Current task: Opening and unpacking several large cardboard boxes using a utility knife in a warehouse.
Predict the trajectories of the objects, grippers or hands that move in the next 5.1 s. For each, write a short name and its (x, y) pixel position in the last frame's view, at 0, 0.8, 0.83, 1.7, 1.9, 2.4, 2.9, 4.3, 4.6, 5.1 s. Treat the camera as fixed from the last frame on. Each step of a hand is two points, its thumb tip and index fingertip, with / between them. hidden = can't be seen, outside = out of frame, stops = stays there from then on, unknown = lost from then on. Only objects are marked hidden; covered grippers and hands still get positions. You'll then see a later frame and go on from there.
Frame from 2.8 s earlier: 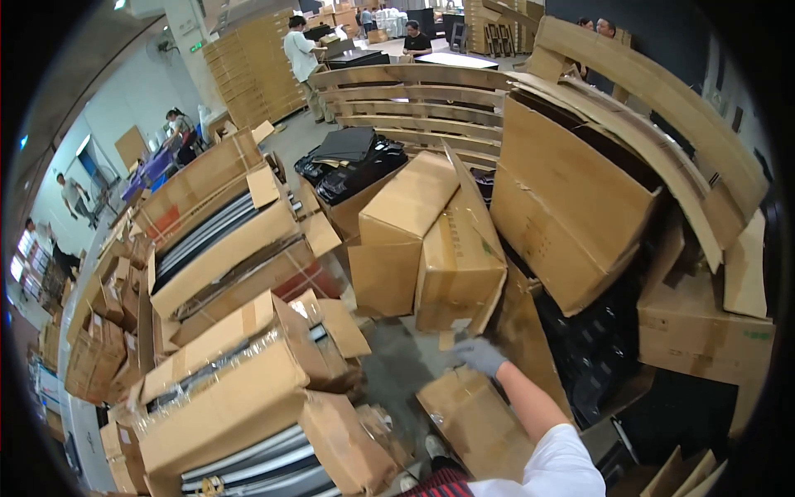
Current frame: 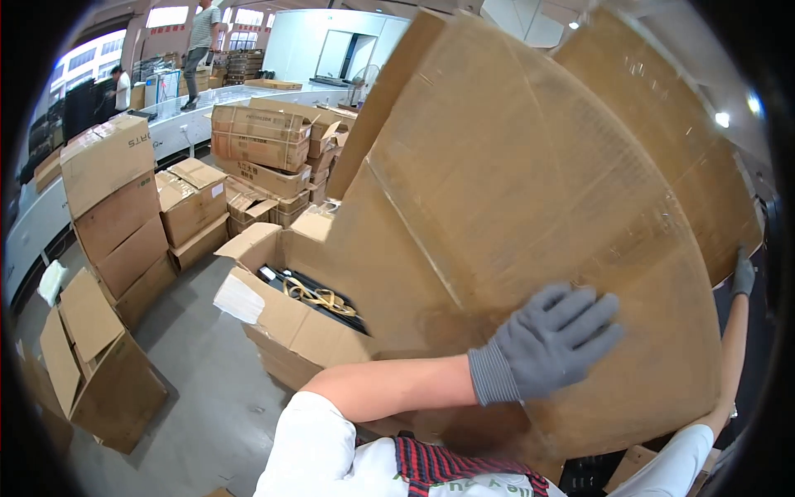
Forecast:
large taped cardboard box: (522, 236) (464, 241) (467, 243) (457, 228) (452, 228) (452, 227) (454, 225) (469, 232) (476, 242) (477, 246)
small utility knife: hidden hidden hidden (432, 178) (421, 178) (423, 179) (475, 210) (492, 222) (545, 259) (574, 267)
left hand: (585, 374)/(621, 324) (401, 203)/(379, 187) (402, 203)/(382, 190) (402, 224)/(379, 212) (403, 226)/(383, 210) (403, 222)/(383, 209) (397, 222)/(377, 211) (380, 229)/(361, 211) (363, 225)/(351, 209) (349, 223)/(338, 208)
right hand: (741, 261)/(741, 244) (578, 281)/(582, 258) (573, 280)/(581, 256) (439, 178)/(440, 181) (428, 180)/(429, 179) (427, 181)/(430, 182) (479, 212)/(482, 213) (499, 228)/(499, 227) (553, 262)/(553, 262) (577, 270)/(573, 274)

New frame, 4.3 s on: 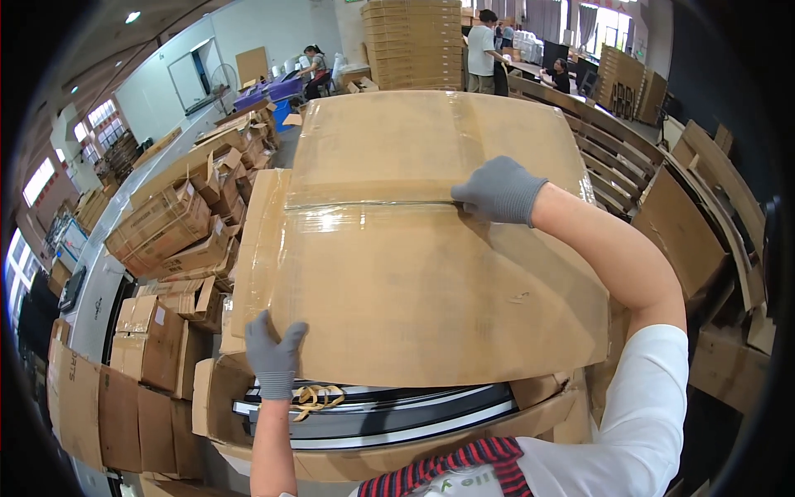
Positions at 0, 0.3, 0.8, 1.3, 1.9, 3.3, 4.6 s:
large taped cardboard box: (429, 236) (440, 241) (440, 233) (428, 236) (492, 234) (428, 282) (368, 254)
small utility knife: (457, 203) (565, 211) (609, 196) (582, 175) (533, 175) (418, 233) (280, 214)
left hand: (302, 326)/(265, 315) (280, 332)/(254, 319) (268, 332)/(244, 319) (260, 349)/(238, 337) (515, 378)/(513, 331) (410, 221)/(426, 226) (281, 205)/(284, 219)
right hand: (473, 208)/(474, 203) (580, 212)/(579, 211) (616, 204)/(609, 205) (588, 181)/(577, 183) (537, 173)/(531, 180) (477, 287)/(468, 231) (474, 370)/(478, 321)

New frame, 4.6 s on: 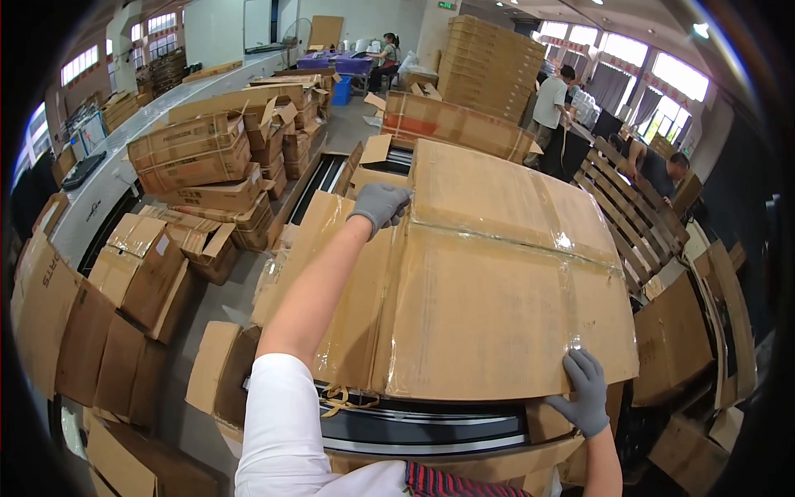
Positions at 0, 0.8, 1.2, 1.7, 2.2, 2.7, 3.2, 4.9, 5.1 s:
large taped cardboard box: (484, 273) (495, 314) (491, 340) (493, 338) (481, 326) (460, 302) (447, 304) (578, 359) (596, 372)
small utility knife: (407, 199) (404, 281) (382, 352) (382, 356) (387, 445) (336, 362) (388, 310) (566, 15) outside
left hand: (413, 190)/(409, 206) (404, 276)/(387, 291) (382, 362)/(374, 367) (380, 361)/(373, 359) (376, 421)/(375, 417) (339, 369)/(341, 378) (401, 325)/(387, 313) (555, 38)/(533, 23) outside
right hand: (548, 400)/(570, 360) (556, 435)/(579, 390) (478, 441)/(484, 398) (488, 426)/(491, 395) (502, 418)/(507, 394) (444, 276)/(451, 241) (454, 301)/(470, 267) outside (512, 471)/(526, 454)

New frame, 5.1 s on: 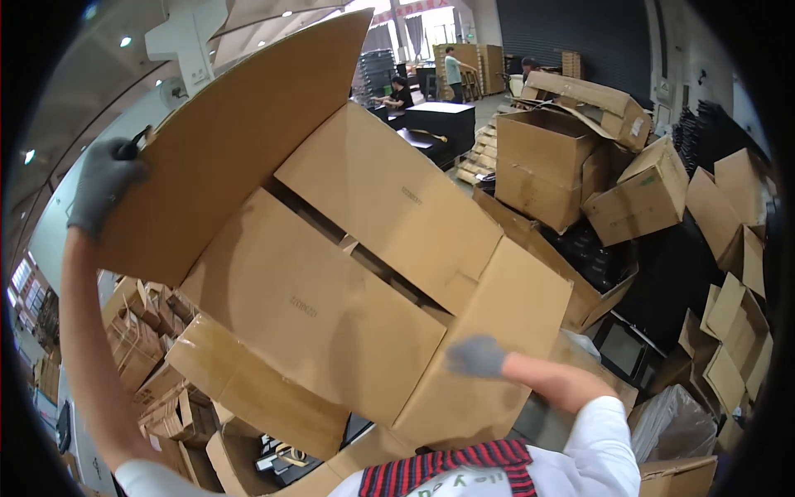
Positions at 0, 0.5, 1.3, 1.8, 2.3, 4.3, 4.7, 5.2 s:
large taped cardboard box: (354, 255) (358, 249) (412, 247) (482, 233) (491, 293) (451, 99) (445, 178) (445, 178)
large taped cardboard box: hidden hidden hidden (446, 177) (446, 177) (446, 177) (446, 177) (421, 212)
small utility knife: (137, 140) (128, 171) (378, 303) hidden hidden hidden (435, 231) (430, 236)
left hand: (131, 175)/(123, 177) (133, 191)/(125, 190) (376, 316)/(375, 307) (278, 380)/(274, 358) unknown
right hand: (450, 366)/(448, 346) (414, 269)/(411, 239) (549, 188)/(553, 181) (542, 172)/(538, 171) (544, 180)/(536, 176) (452, 157)/(452, 159) (437, 216)/(428, 227) (420, 239)/(424, 242)

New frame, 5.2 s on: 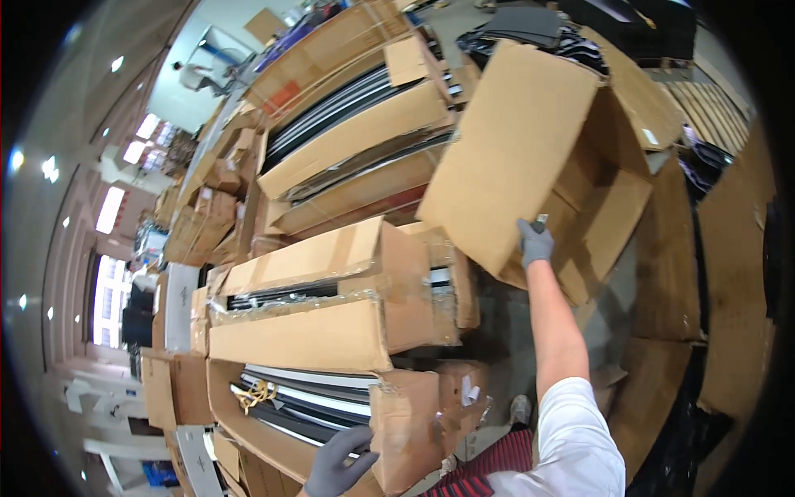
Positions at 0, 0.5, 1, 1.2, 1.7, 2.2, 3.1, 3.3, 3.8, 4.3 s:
large taped cardboard box: (540, 174) (518, 169) (533, 174) (545, 167) (576, 309) outside (90, 397) (181, 420) (207, 426) (202, 412)
small utility knife: (542, 221) (549, 306) (545, 383) (560, 365) hidden hidden hidden (446, 433) outside (169, 437)
left hand: (379, 460)/(376, 439) (356, 443)/(351, 429) (469, 248)/(465, 249) (506, 244)/(506, 238) (617, 332)/(607, 319) unknown
right hand: (519, 219)/(526, 226) (519, 189)/(523, 180) (551, 373)/(550, 373) (563, 360)/(559, 363) (591, 331)/(580, 322) unknown

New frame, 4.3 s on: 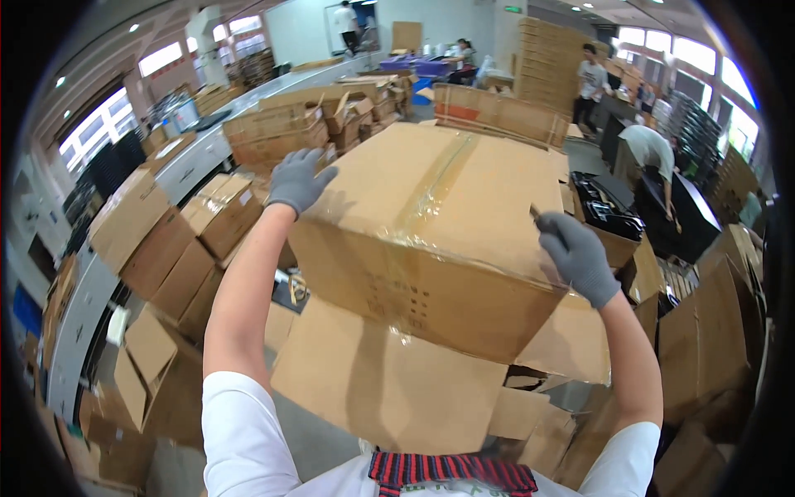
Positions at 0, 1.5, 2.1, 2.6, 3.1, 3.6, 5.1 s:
large taped cardboard box: (429, 242) (449, 235) (439, 240) (429, 259) (432, 257) (450, 259) (457, 238)
small utility knife: (538, 217) (484, 126) (460, 253) (415, 371) (470, 379) (474, 374) (440, 346)
left hand: (339, 173)/(325, 152) (330, 298)/(311, 280) (334, 298)/(318, 269) (329, 294)/(315, 267) (344, 337)/(355, 329) (322, 231)/(320, 219) (445, 127)/(433, 112)
right hand: (548, 236)/(546, 225) (486, 129)/(489, 128) (457, 259)/(463, 257) (401, 385)/(413, 380) (459, 391)/(478, 384) (468, 377)/(482, 374) (441, 362)/(446, 346)

